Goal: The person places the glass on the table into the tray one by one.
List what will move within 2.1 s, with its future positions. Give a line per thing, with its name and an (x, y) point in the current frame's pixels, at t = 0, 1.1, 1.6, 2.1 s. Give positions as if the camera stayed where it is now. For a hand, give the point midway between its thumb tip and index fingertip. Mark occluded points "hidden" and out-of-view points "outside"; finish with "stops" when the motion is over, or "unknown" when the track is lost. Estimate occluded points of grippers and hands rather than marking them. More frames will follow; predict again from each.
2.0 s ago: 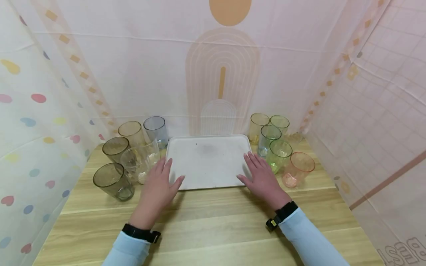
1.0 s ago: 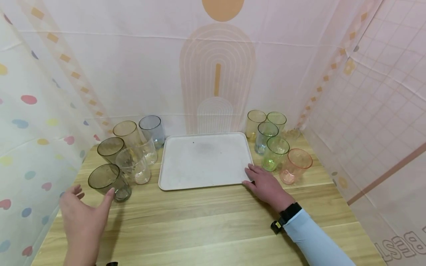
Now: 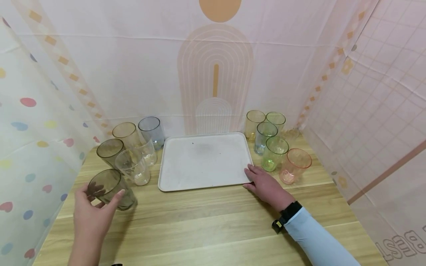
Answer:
smoky gray glass: (113, 190) (172, 146) (173, 133) (174, 129)
left hand: (102, 185) (161, 142) (161, 129) (162, 125)

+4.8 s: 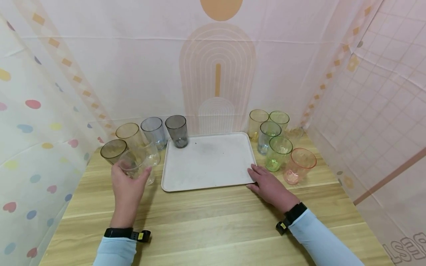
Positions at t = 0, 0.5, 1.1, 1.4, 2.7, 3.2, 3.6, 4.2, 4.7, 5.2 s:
clear glass: (137, 168) (158, 158) (172, 148) (173, 148) stops
smoky gray glass: (116, 154) (116, 154) (116, 154) (116, 154) (116, 154) (116, 154) (119, 156) (121, 163) (155, 165) (170, 165)
left hand: (131, 165) (151, 156) (162, 145) (164, 145) (131, 157) (103, 154) (108, 152) (112, 157) (146, 161) (161, 162)

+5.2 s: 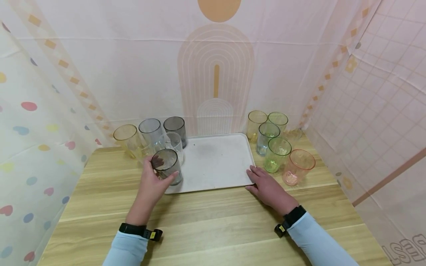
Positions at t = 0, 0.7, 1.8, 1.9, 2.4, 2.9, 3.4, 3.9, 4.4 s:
pink glass: (298, 167) (298, 167) (298, 167) (298, 167) (298, 167) (298, 168) (288, 175) (236, 159) (205, 139)
left hand: (159, 164) (160, 166) (163, 179) stops

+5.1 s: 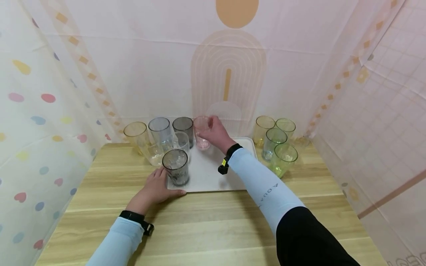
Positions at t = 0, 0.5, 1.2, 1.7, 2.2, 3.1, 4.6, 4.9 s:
green glass: (284, 160) (284, 160) (284, 160) (284, 160) (284, 160) (281, 161) (203, 146) (202, 148)
right hand: (193, 127) (194, 126) (195, 127) (218, 158) (274, 165) (270, 158) (195, 143) (193, 144)

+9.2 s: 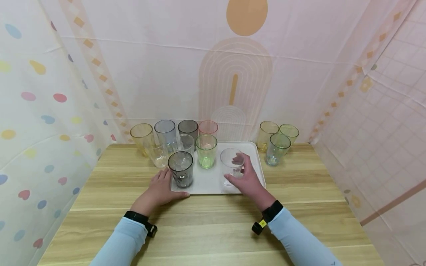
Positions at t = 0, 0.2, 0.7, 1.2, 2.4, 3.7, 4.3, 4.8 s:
clear glass: (231, 168) (224, 168) (209, 169) stops
blue-gray glass: (277, 149) (277, 149) (277, 149) (277, 149) (277, 149) (277, 149) (260, 145) (235, 137)
right hand: (221, 163) (213, 164) (199, 164) (197, 167) (219, 164) (265, 149) (248, 145) (225, 139)

